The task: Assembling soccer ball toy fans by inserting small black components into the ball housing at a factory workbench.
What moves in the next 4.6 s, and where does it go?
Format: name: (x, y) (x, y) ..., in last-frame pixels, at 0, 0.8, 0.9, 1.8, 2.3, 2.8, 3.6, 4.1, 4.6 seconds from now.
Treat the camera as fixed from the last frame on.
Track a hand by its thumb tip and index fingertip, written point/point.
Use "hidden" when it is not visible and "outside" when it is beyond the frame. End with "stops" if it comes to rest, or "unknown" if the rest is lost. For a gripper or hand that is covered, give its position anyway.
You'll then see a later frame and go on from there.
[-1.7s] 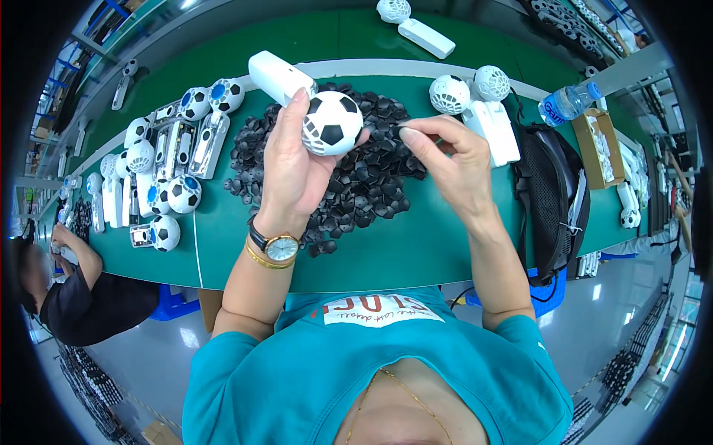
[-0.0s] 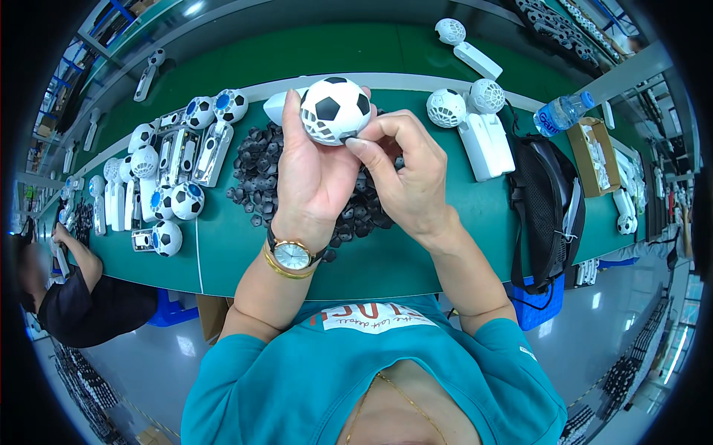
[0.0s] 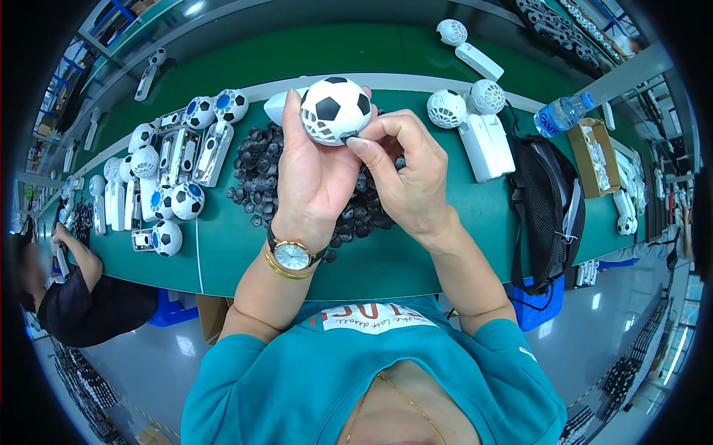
white soccer-ball fan with black patches: (320, 110) (323, 109) (325, 109) (331, 106) (332, 104) (338, 94) (398, 80) (350, 73) (334, 87)
white fan with lattice ball head: (469, 50) (469, 50) (469, 50) (469, 50) (469, 50) (469, 50) (469, 50) (523, 66) (538, 72)
left hand: (287, 94)/(340, 85) (294, 92)/(344, 84) (297, 91)/(345, 84) (301, 87)/(342, 83) (305, 82)/(343, 80) (308, 73)/(353, 67) (350, 44)/(392, 45) (336, 58)/(367, 68) (324, 74)/(354, 84)
right hand: (353, 146)/(366, 136) (359, 143)/(362, 135) (359, 144)/(364, 134) (372, 130)/(383, 122) (372, 129)/(379, 120) (370, 118)/(385, 109) (415, 98)/(428, 44) (541, 65)/(545, 63) (532, 59)/(536, 45)

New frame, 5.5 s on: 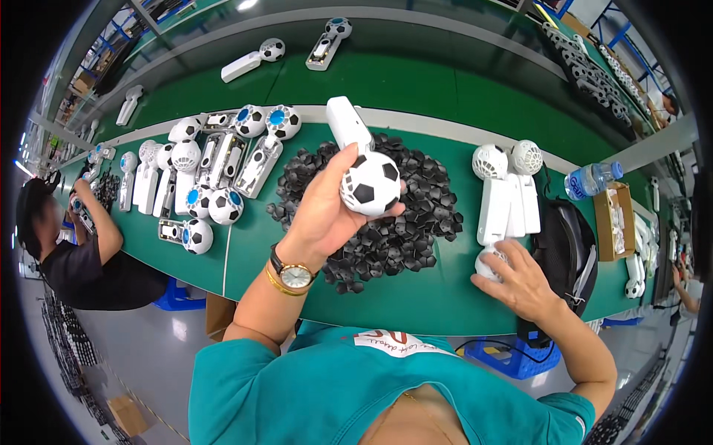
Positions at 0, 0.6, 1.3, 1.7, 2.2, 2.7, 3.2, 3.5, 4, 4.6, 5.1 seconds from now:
white soccer-ball fan with black patches: (361, 160) (450, 169) (352, 230) (354, 235) (355, 247) (365, 248) (376, 242) (375, 224) (364, 185) (379, 164) (381, 154)
left hand: (345, 145)/(377, 152) (370, 154)/(400, 152) (375, 227)/(364, 183) (370, 215)/(367, 189) (372, 222)/(369, 192) (388, 231)/(365, 182) (400, 223)/(371, 171) (402, 208)/(369, 154) (392, 173)/(367, 125) (403, 152)/(365, 108) (396, 137)/(359, 92)
right hand: (494, 286)/(478, 276) (438, 181)/(460, 105) (448, 228)/(447, 218) (456, 227)/(451, 218) (462, 228)/(458, 218) (428, 230)/(426, 220) (398, 209)/(398, 199) (397, 192)/(403, 188) (388, 159)/(395, 149) (393, 133)/(403, 140) (385, 115)/(393, 109)

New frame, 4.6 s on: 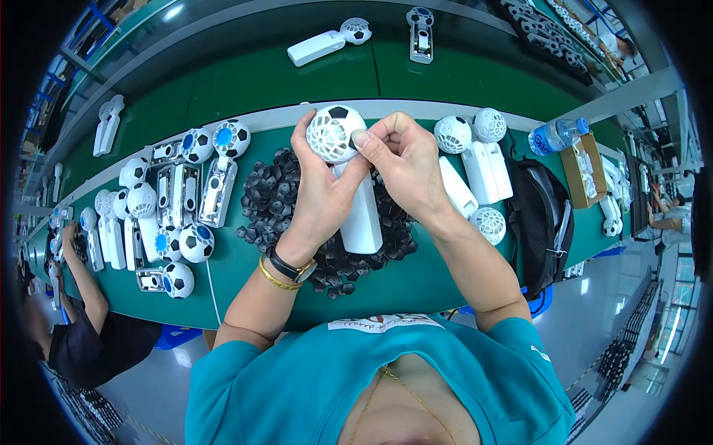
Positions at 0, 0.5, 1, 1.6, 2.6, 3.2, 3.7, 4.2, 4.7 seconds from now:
white soccer-ball fan with black patches: (349, 176) (349, 166) (275, 54) (306, 50) hidden hidden hidden hidden hidden
white soccer-ball fan with black patches: (329, 42) (329, 42) (329, 42) (460, 51) (305, 234) (316, 228) (331, 232) (332, 236) (313, 224)
left hand: (369, 155)/(319, 113) (360, 141)/(311, 98) (282, 41)/(260, 11) (376, 80)/(405, 19) (316, 256)/(320, 232) (327, 247)/(330, 222) (342, 253)/(344, 224) (355, 266)/(344, 228) (342, 264)/(332, 228)
right hand: (355, 136)/(367, 140) (345, 120)/(350, 109) (435, 44)/(462, 31) (478, 52)/(450, 45) (395, 252)/(395, 243) (390, 252)/(393, 243) (376, 275)/(367, 260) (365, 277)/(369, 263) (417, 231)/(427, 219)

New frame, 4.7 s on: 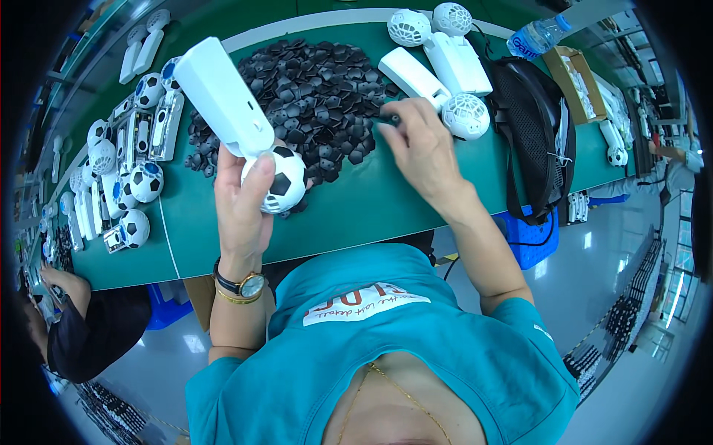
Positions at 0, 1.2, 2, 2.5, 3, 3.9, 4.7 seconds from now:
white soccer-ball fan with black patches: (244, 128) (241, 136) (222, 160) (236, 140) (251, 142) (231, 132) (197, 136)
plain white ball-head fan: (131, 53) (131, 53) (131, 53) (131, 53) (131, 53) (131, 53) outside
plain white ball-head fan: (152, 42) (152, 42) (152, 42) (152, 42) (152, 42) (152, 42) outside
left hand: (265, 155)/(261, 124) (229, 145)/(245, 123) (220, 172)/(229, 142) (241, 152)/(254, 123) (243, 155)/(257, 129) (227, 148)/(232, 125) (177, 128)/(176, 108)
right hand: (375, 128)/(385, 112) (294, 169)/(299, 159) (281, 180)/(289, 142) (384, 114)/(390, 90) (406, 115)/(403, 108) (253, 13)/outside outside

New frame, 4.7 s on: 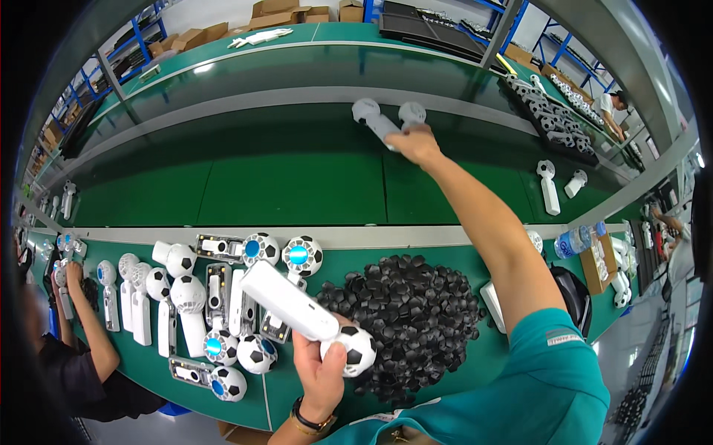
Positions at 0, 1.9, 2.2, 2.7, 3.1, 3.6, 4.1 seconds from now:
white soccer-ball fan with black patches: (314, 319) (418, 424) (403, 412) (404, 409) (399, 404) (410, 400) (406, 400)
left hand: (337, 344)/(314, 303) (413, 427)/(430, 396) (423, 409)/(403, 366) (426, 408)/(406, 362) (423, 400)/(400, 354) (414, 390)/(394, 349) (394, 390)/(382, 351)
right hand: (387, 144)/(400, 138) (424, 424)/(409, 397) (485, 328)/(487, 316) (486, 320)/(489, 315) (491, 315)/(491, 312) (426, 390)/(425, 382) (415, 386)/(422, 376)

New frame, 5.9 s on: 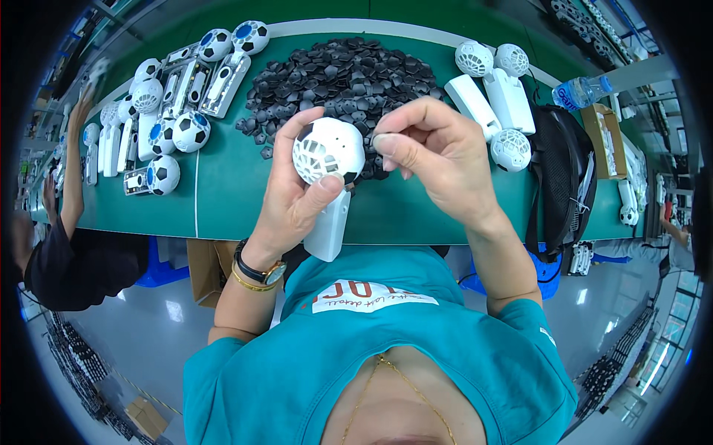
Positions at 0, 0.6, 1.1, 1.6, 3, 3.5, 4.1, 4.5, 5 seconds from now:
white soccer-ball fan with black patches: (328, 181) (335, 182) (341, 183) (342, 182) outside (477, 8) stops
soccer-ball fan with blue cap and open handle: (233, 70) (233, 70) (233, 70) (233, 70) (233, 63) (267, 47) (277, 33) (280, 90) (297, 98)
left hand: (339, 176)/(317, 111) (363, 188)/(331, 114) (372, 196)/(344, 118) (375, 191)/(340, 116) (245, 75)/(233, 45) (260, 72)/(262, 26) (180, 71)/(201, 40) (316, 128)/(281, 83) (317, 137)/(304, 96)
right hand: (378, 143)/(379, 128) (368, 148)/(362, 134) (366, 152)/(372, 143) (368, 147)/(379, 145) outside/(400, 2) (301, 59)/outside (319, 33)/(319, 31) (336, 131)/(328, 102) (403, 113)/(403, 100)

